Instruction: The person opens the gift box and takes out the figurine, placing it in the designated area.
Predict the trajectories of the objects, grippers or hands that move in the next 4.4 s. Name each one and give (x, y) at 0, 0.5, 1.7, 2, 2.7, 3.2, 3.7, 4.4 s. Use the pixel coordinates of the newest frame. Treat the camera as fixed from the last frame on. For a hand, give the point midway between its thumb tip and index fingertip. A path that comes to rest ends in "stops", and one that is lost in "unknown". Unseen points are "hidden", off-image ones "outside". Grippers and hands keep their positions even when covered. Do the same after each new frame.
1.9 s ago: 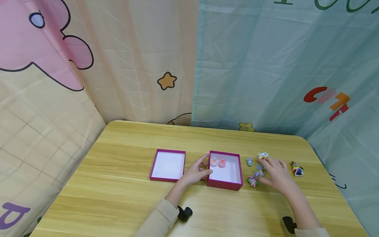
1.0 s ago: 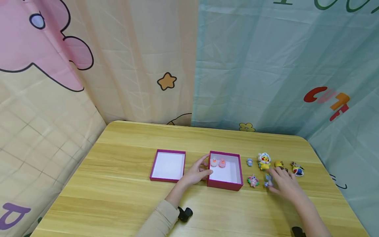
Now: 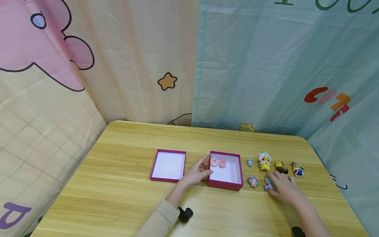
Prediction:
right hand: (266, 185) (266, 185) (244, 163) (235, 162) (223, 163) stops

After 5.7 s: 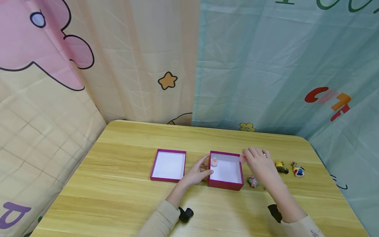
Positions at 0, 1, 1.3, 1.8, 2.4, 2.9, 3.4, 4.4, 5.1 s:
bright pink figurine: (243, 159) (275, 171) (282, 177) (285, 182) (285, 186) (286, 186) (286, 186) hidden (286, 186)
right hand: (244, 159) (277, 170) (283, 176) (287, 181) (287, 184) (286, 185) (286, 185) (262, 165) (233, 159)

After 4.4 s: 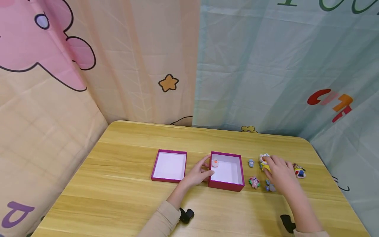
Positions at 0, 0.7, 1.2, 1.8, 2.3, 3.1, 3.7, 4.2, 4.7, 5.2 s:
pale pink figurine: (215, 163) (215, 163) (215, 163) (215, 163) (215, 162) (220, 162) (224, 161) (237, 160) (258, 163) (278, 165)
right hand: (263, 166) (234, 160) (219, 163) (215, 164) (214, 163) (215, 164) (223, 160) (237, 161) (257, 162) (281, 168)

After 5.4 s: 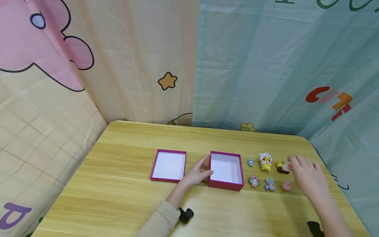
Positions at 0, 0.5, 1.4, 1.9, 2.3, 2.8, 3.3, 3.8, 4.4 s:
pale pink figurine: (287, 167) (304, 171) (309, 187) (307, 190) stops
right hand: (290, 166) (306, 170) (309, 184) (309, 187) (307, 187) (307, 187) (307, 187) (307, 187) (305, 182)

